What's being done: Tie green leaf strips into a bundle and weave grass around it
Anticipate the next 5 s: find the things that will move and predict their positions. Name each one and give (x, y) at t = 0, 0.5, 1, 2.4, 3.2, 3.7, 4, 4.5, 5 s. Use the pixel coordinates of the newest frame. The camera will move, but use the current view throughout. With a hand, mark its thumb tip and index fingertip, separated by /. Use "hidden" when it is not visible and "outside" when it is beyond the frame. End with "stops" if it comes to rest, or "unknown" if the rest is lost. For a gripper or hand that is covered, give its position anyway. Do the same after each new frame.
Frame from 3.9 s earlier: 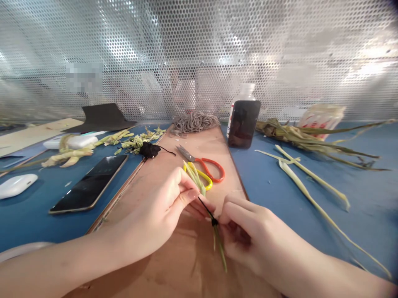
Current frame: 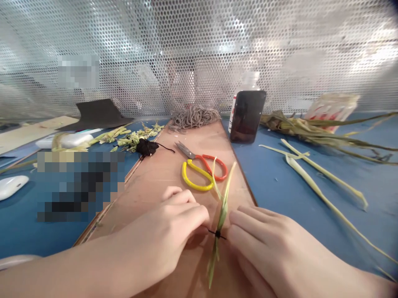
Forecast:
bundle of green leaf strips: (220, 223) (221, 222) (222, 212) (219, 209) (220, 212) (218, 211) stops
short black string: (218, 234) (219, 232) (219, 223) (215, 214) (214, 226) (215, 226) (213, 223) (214, 224) (213, 221)
left hand: (187, 225)/(198, 245) (182, 221)/(193, 244) (186, 210)/(199, 223) (220, 218)/(209, 215) (219, 218)/(217, 222) (219, 218)/(215, 221) (218, 214)/(213, 219) stops
right hand: (235, 244)/(235, 265) (242, 238)/(243, 268) (242, 231)/(245, 253) (237, 225)/(234, 239) (232, 221)/(220, 228) (230, 215)/(220, 220) (232, 221)/(227, 234) (225, 221)/(222, 230) (222, 221)/(221, 223)

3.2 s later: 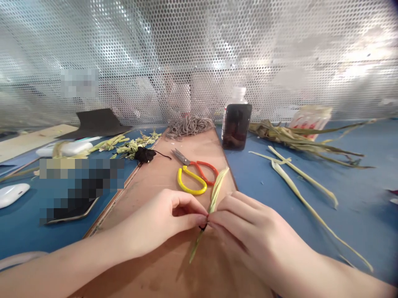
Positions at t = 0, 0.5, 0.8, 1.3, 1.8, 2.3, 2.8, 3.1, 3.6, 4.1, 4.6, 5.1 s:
bundle of green leaf strips: (210, 213) (209, 211) (210, 211) (210, 211) (210, 209) (213, 205) (211, 205) (212, 205) (214, 206) (213, 205) (213, 210) (212, 210)
short black string: (205, 225) (205, 225) (204, 223) (205, 224) (205, 221) (206, 218) (206, 215) (208, 215) (210, 220) (209, 216) stops
left hand: (209, 217)/(208, 222) (209, 218)/(206, 221) (208, 214)/(204, 219) (208, 216)/(206, 219) (206, 215)/(204, 220) (207, 213)/(208, 217) (206, 208)/(205, 214) (207, 208)/(206, 213) (211, 215)/(213, 220) (210, 212)/(209, 216) stops
right hand: (219, 220)/(209, 226) (218, 214)/(210, 219) (221, 221)/(216, 231) (214, 221)/(212, 229) (213, 222)/(212, 223) (212, 218)/(207, 231) (214, 216)/(207, 223) (216, 218)/(209, 223) (218, 227)/(221, 229) (219, 223)/(223, 234) (214, 220)/(212, 222) (210, 222)/(218, 225)

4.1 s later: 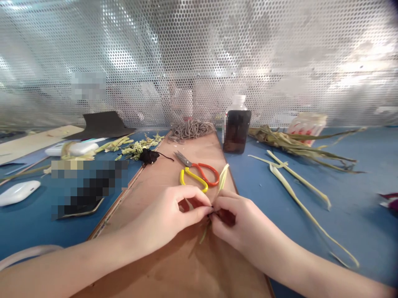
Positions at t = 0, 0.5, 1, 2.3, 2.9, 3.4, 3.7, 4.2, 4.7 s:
short black string: (210, 214) (209, 213) (210, 213) (209, 209) (207, 210) (205, 207) (204, 206) (206, 204) (209, 208)
left hand: (211, 209)/(210, 213) (210, 209)/(208, 214) (210, 210)/(209, 215) (207, 203)/(205, 207) (209, 201)/(203, 207) (205, 194)/(200, 202) (204, 190)/(197, 198) (203, 189)/(198, 197) (204, 195)/(203, 199)
right hand: (219, 220)/(223, 229) (214, 217)/(213, 219) (211, 219)/(218, 221) (230, 221)/(230, 219) (225, 215)/(214, 217) (227, 215)/(218, 226) (227, 218)/(224, 233) (233, 222)/(229, 233) (215, 206)/(219, 225)

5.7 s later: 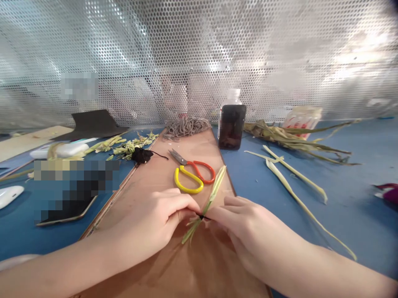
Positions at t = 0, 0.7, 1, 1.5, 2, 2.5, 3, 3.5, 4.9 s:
bundle of green leaf strips: (206, 207) (207, 208) (204, 200) (201, 203) (210, 205) (213, 210) (215, 213) (214, 215) (214, 212)
short black string: (201, 217) (200, 218) (195, 208) (192, 211) (200, 221) (207, 228) (211, 228) (210, 229) (207, 230)
left hand: (189, 210)/(199, 215) (174, 209)/(191, 221) (176, 204)/(189, 209) (180, 204)/(190, 208) (205, 205)/(214, 211) (222, 226)/(220, 224) (217, 212)/(222, 226) (219, 226)/(211, 224) (219, 226)/(206, 222)
right hand: (231, 228)/(210, 232) (236, 230)/(222, 238) (222, 207)/(216, 220) (219, 209)/(210, 219) (218, 210)/(211, 219) (214, 202)/(222, 223) (218, 211)/(210, 212) (218, 204)/(225, 213) (212, 213)/(232, 227)

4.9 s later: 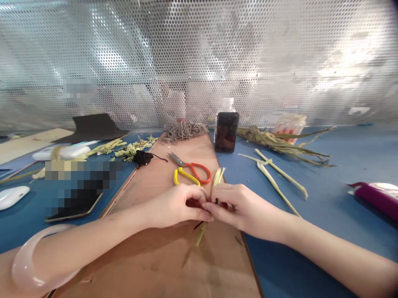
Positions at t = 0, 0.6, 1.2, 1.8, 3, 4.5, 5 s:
left hand: (214, 219)/(203, 216) (211, 215)/(213, 221) (213, 219)/(207, 216) (210, 215)/(211, 219) (213, 217)/(210, 216) (207, 212)/(209, 217) (209, 213)/(207, 219)
right hand: (207, 207)/(224, 218) (217, 210)/(213, 221) (212, 208)/(217, 214) (210, 215)/(209, 213) (201, 198)/(209, 207) unknown

